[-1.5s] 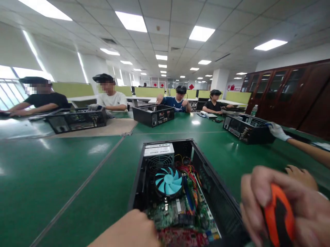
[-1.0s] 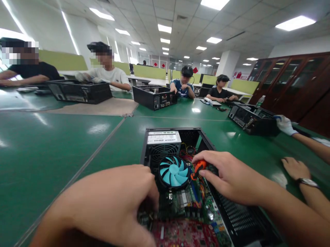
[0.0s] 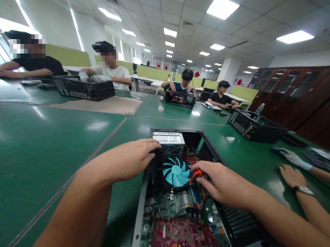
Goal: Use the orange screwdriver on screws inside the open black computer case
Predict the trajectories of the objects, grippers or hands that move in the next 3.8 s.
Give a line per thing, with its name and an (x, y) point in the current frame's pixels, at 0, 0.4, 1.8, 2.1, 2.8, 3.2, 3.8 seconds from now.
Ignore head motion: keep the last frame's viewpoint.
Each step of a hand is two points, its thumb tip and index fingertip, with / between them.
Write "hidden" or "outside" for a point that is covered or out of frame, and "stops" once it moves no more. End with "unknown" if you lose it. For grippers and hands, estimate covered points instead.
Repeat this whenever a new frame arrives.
orange and black screwdriver: (196, 175) (180, 185) hidden hidden hidden (168, 190) (170, 190)
black computer case with teal fan: (180, 189) (180, 189) (207, 182) (98, 173) outside stops
left hand: (154, 155)/(162, 150) (150, 156)/(163, 152) (218, 210)/(212, 200) unknown
right hand: (198, 179)/(191, 175) (189, 192)/(173, 185) unknown

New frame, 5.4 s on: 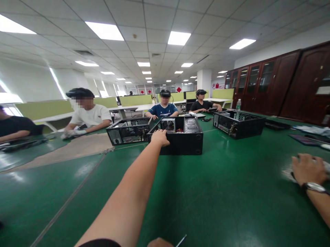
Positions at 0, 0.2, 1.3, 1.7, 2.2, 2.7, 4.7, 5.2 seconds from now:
orange and black screwdriver: (179, 242) outside (140, 211) outside (155, 210) (154, 223) hidden hidden
black computer case with wide drive cage: (177, 137) (176, 139) outside outside outside outside outside outside
right hand: (189, 225)/(182, 230) (194, 223)/(187, 241) (137, 221)/(130, 202) outside (151, 213)/(148, 214) (154, 230)/(151, 232) unknown

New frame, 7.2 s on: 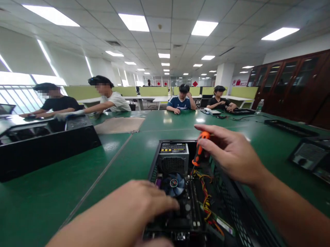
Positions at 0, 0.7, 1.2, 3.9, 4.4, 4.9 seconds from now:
orange and black screwdriver: (200, 150) (185, 164) (185, 169) (130, 228) (133, 228) (138, 220)
black computer case with dark blue fan: (193, 196) (177, 193) stops
left hand: (174, 220)/(179, 202) (176, 146)/(167, 157) (176, 148)/(166, 158) unknown
right hand: (202, 144)/(195, 131) (186, 165)/(178, 162) (179, 174)/(175, 164) (115, 244)/(126, 206) outside/(125, 211) (130, 236)/(127, 209)

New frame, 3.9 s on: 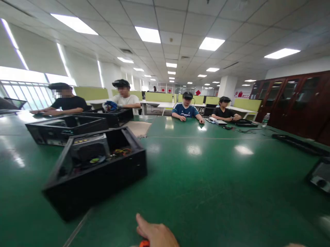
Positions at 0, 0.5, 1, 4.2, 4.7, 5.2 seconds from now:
orange and black screwdriver: (145, 244) (146, 244) (151, 234) (150, 236) (186, 206) (228, 171)
right hand: outside/(139, 217) outside/(136, 222) outside/(139, 220) outside/(144, 237) (145, 232)/(146, 215) (247, 146)/(239, 157)

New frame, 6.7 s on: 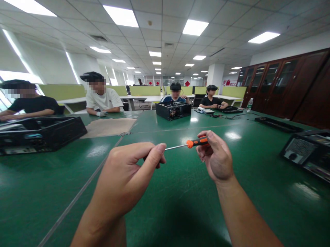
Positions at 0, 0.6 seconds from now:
orange and black screwdriver: (192, 143) (229, 153)
left hand: (164, 149)/(162, 169) (175, 167)/(176, 139)
right hand: (209, 133)/(200, 137) (245, 123)/(237, 139)

